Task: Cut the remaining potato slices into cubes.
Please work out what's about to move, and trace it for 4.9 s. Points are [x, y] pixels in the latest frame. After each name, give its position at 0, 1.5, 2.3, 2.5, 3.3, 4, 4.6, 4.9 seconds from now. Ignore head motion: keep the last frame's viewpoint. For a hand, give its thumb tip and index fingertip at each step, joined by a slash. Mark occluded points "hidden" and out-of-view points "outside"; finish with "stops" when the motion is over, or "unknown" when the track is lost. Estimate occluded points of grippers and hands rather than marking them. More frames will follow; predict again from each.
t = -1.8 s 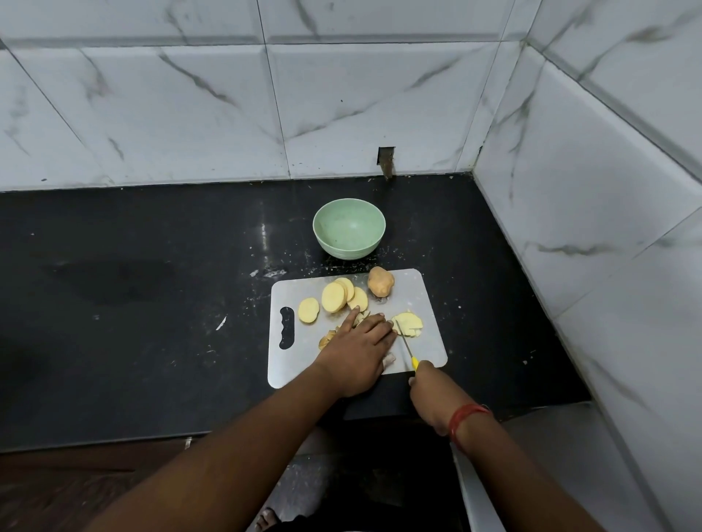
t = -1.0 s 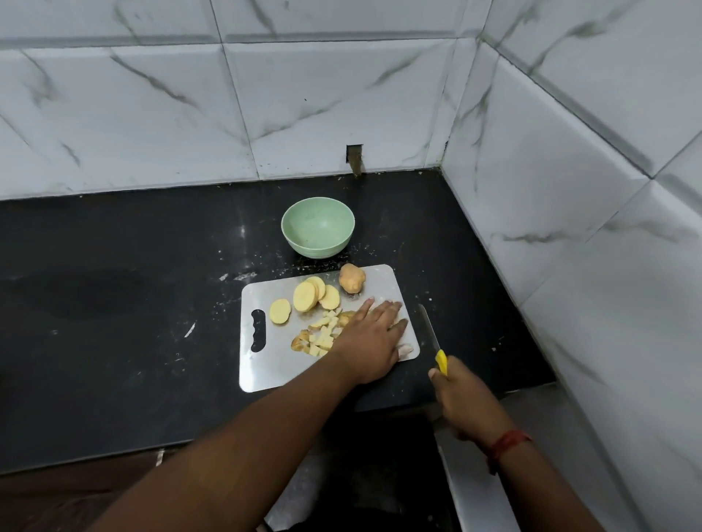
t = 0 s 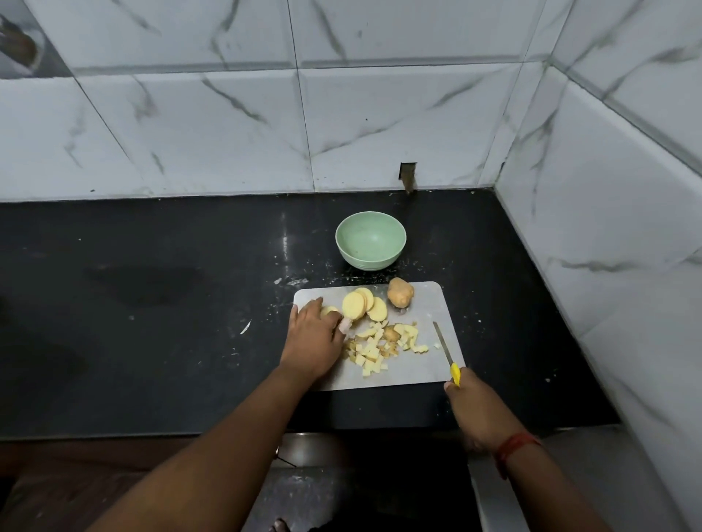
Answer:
yellow-handled knife: [449, 356] [430, 357] [388, 336] [400, 333] [460, 329] [435, 325] [452, 331] [445, 340]
round potato slice: [330, 313] hidden hidden hidden [434, 341] [428, 334] stops
left hand: [340, 325]/[338, 316] [369, 318]/[373, 301] [337, 318]/[340, 305] [343, 320]/[345, 304] [439, 378]/[432, 338] [415, 376]/[411, 341] [424, 376]/[424, 340] [429, 370]/[426, 336]
right hand: [447, 380]/[451, 389] [437, 383]/[438, 383] [401, 351]/[382, 341] [403, 350]/[389, 341] [460, 358]/[446, 347] [444, 347]/[434, 336] [455, 348]/[453, 346] [455, 363]/[456, 355]

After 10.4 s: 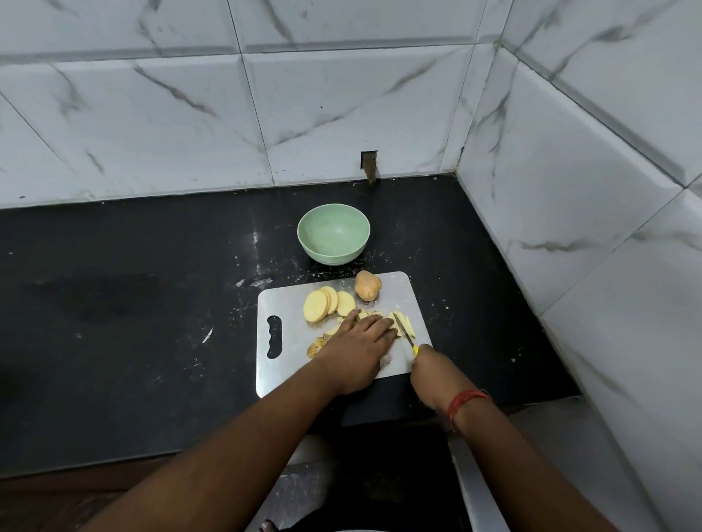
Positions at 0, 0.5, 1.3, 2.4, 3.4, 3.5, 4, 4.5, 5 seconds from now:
yellow-handled knife: [408, 338] [407, 335] [406, 335] [408, 339] [414, 355] [416, 359] [433, 359] [434, 357] [430, 365]
left hand: [388, 352]/[394, 323] [387, 351]/[392, 325] [389, 348]/[396, 325] [391, 346]/[395, 325] [388, 346]/[392, 325] [389, 346]/[393, 325] [388, 346]/[392, 323] [395, 362]/[399, 353] [390, 369]/[392, 353]
right hand: [421, 364]/[420, 361] [419, 362]/[419, 355] [420, 362]/[417, 356] [420, 365]/[421, 369] [423, 383]/[422, 380] [425, 390]/[424, 385] [437, 383]/[443, 389] [437, 379]/[443, 385] [433, 387]/[440, 395]

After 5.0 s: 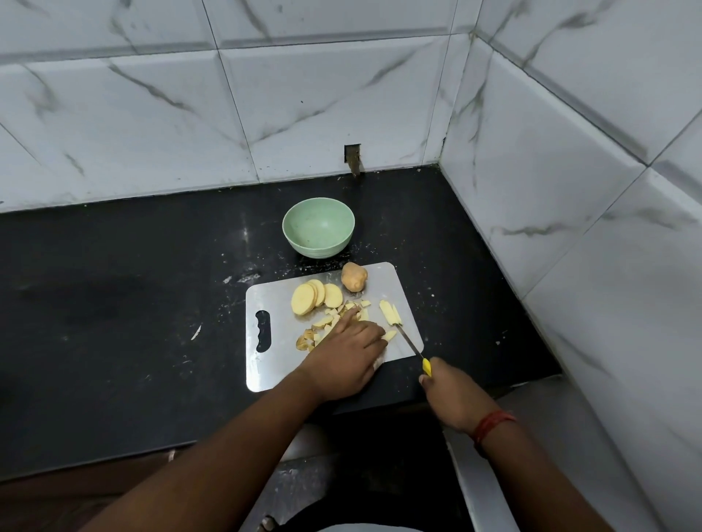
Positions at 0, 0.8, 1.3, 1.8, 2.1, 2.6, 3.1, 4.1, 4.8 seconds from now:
yellow-handled knife: [416, 351] [408, 358] [416, 362] [405, 357] [402, 358] [411, 370] [400, 360] [425, 348] [436, 331]
left hand: [378, 357]/[380, 341] [378, 367]/[383, 341] [385, 370]/[384, 343] [385, 370]/[384, 342] [382, 373]/[379, 344] [385, 377]/[377, 347] [384, 376]/[377, 346] [395, 365]/[381, 343] [411, 353]/[410, 319]
right hand: [420, 372]/[426, 379] [418, 386]/[419, 388] [426, 393]/[426, 393] [414, 383]/[417, 383] [415, 389]/[414, 383] [425, 401]/[425, 398] [416, 392]/[413, 386] [423, 373]/[431, 382] [431, 354]/[439, 364]

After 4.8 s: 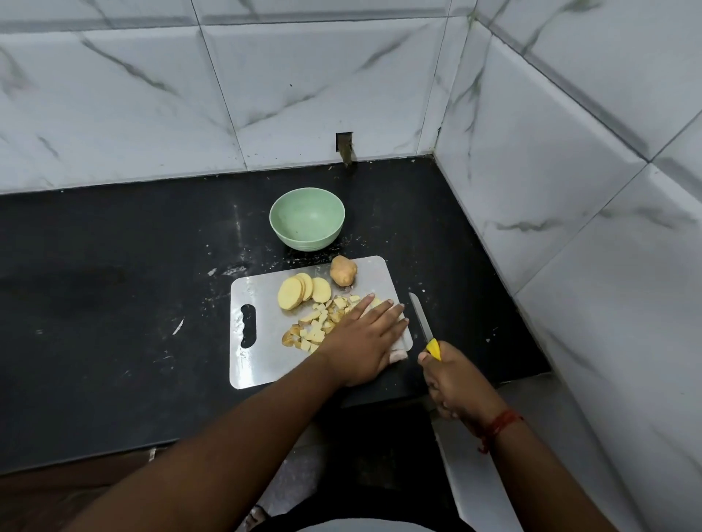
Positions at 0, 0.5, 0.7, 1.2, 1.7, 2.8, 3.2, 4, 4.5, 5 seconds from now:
yellow-handled knife: [426, 329] [422, 326] [414, 326] [419, 327] [384, 294] [398, 323] [407, 345] [401, 345] [392, 327] [387, 327]
left hand: [400, 350]/[400, 315] [366, 340]/[361, 316] [380, 347]/[374, 317] [378, 335]/[373, 312] [377, 332]/[372, 320] [383, 340]/[380, 310] [385, 340]/[380, 311] [382, 338]/[379, 307] [376, 348]/[375, 315] [375, 344]/[373, 316]
right hand: [420, 353]/[427, 363] [417, 349]/[424, 361] [409, 348]/[417, 361] [415, 349]/[419, 360] [393, 315]/[396, 305] [408, 361]/[411, 344] [416, 376]/[417, 373] [415, 381]/[413, 375] [404, 356]/[407, 346] [399, 363]/[401, 351]

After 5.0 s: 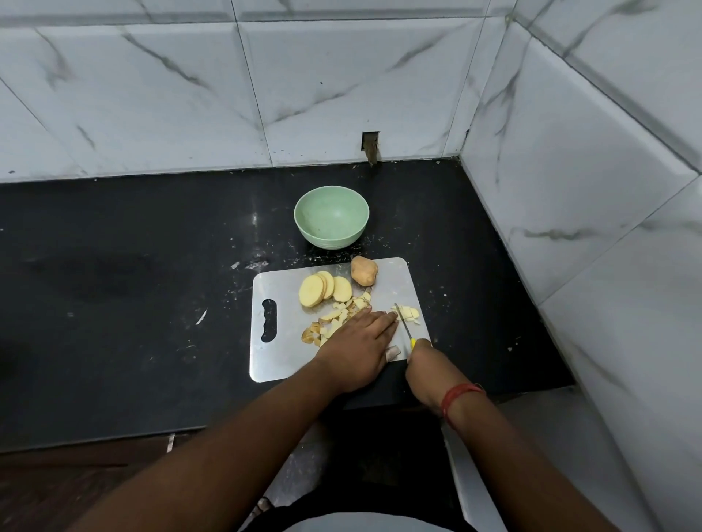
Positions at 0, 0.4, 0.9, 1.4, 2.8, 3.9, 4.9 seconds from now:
yellow-handled knife: [407, 329] [416, 351] [455, 332] [434, 319] [370, 287] [381, 305] [394, 305]
round potato slice: [311, 290] [311, 290] [311, 290] [311, 290] [304, 286] [298, 282] [297, 280]
left hand: [395, 346]/[393, 318] [398, 346]/[392, 319] [425, 341]/[428, 308] [374, 336]/[370, 306] [319, 297]/[317, 291] [305, 296]/[288, 270] [306, 291]/[290, 267]
right hand: [418, 366]/[420, 354] [427, 390]/[426, 385] [445, 357]/[449, 369] [428, 343]/[432, 356] [370, 313]/[365, 313] [381, 329]/[374, 332] [392, 330]/[385, 334]

